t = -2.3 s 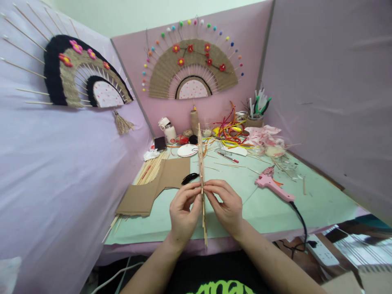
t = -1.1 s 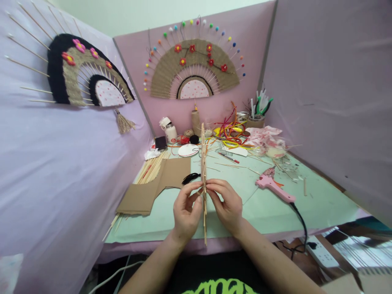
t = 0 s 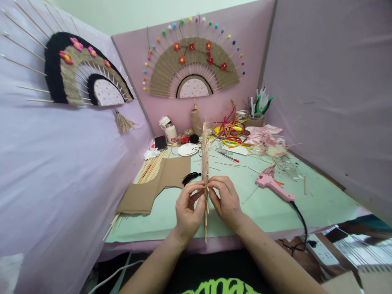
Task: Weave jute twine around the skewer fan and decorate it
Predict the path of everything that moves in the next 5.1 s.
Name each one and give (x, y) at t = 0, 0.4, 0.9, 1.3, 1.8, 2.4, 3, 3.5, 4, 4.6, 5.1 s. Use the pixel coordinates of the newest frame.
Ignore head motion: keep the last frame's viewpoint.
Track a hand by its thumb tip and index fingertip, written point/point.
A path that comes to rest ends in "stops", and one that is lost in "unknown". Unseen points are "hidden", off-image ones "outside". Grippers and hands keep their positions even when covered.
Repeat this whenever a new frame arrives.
left hand: (203, 196)/(203, 188) (203, 195)/(202, 188) (198, 195)/(206, 193) stops
right hand: (211, 190)/(206, 186) (212, 192)/(211, 187) (209, 196)/(209, 196) (209, 196)/(210, 196) (212, 194)/(211, 195) (212, 191)/(212, 195) (215, 188)/(213, 195) (210, 189)/(213, 191) (211, 191)/(213, 193) stops

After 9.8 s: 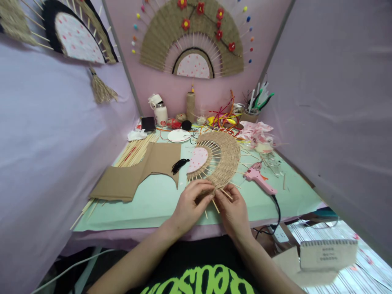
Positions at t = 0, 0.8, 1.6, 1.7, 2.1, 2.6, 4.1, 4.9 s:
jute-woven skewer fan with black tassel: (214, 162) (213, 162) (215, 163) (214, 161) (198, 135) (189, 136) (189, 135) (167, 118)
left hand: (212, 195)/(217, 188) (207, 200)/(216, 190) (198, 158)/(194, 155) (200, 157)/(194, 152) (180, 136)/(168, 126) (173, 137)/(163, 129) (174, 137)/(165, 129) (172, 139)/(164, 133)
right hand: (217, 191)/(221, 189) (219, 190)/(221, 184) (226, 185)/(226, 182) (226, 185)/(226, 181) (234, 156)/(220, 156) (205, 146)/(212, 161) (214, 145)/(204, 161) (201, 149)/(201, 146)

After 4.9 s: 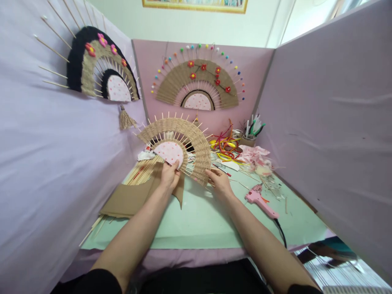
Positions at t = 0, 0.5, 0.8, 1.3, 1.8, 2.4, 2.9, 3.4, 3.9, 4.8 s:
jute-woven skewer fan with black tassel: (176, 143) (179, 144) (178, 144) (184, 143) (184, 144) (185, 143) (183, 144) (181, 143) (209, 142) (218, 141)
left hand: (179, 160)/(173, 154) (182, 161)/(176, 155) (179, 160)/(174, 153) (184, 161)/(179, 154) (184, 161)/(178, 153) (183, 162)/(178, 154) (181, 162)/(176, 155) (184, 159)/(178, 154) (213, 163)/(207, 153) (158, 154)/(158, 154)
right hand: (205, 170)/(204, 167) (209, 169)/(209, 167) (213, 166)/(212, 165) (216, 165)/(215, 165) (216, 166)/(216, 168) (228, 162)/(227, 161) (231, 164)/(229, 163) (186, 189)/(187, 195) (216, 160)/(216, 155) (230, 159)/(230, 154)

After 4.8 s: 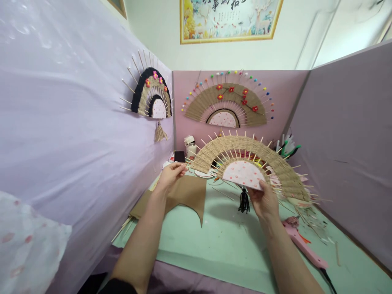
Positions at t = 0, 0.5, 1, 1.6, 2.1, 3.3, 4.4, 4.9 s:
jute-woven skewer fan with black tassel: (246, 159) (244, 157) (242, 155) (218, 154) (211, 152) stops

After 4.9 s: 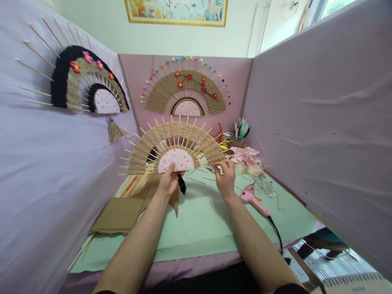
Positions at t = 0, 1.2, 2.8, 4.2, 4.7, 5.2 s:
jute-woven skewer fan with black tassel: (176, 145) (175, 142) (174, 145) (189, 147) (184, 151) (184, 153)
left hand: (174, 162)/(175, 158) (174, 163)/(174, 157) (175, 165)/(174, 160) (183, 168)/(185, 165) (187, 171)/(184, 163) (188, 172)/(186, 163)
right hand: (216, 165)/(214, 166) (215, 163)/(215, 165) (237, 178)/(232, 178) (203, 171)/(204, 170) (198, 150)/(196, 148) (194, 150)/(190, 139)

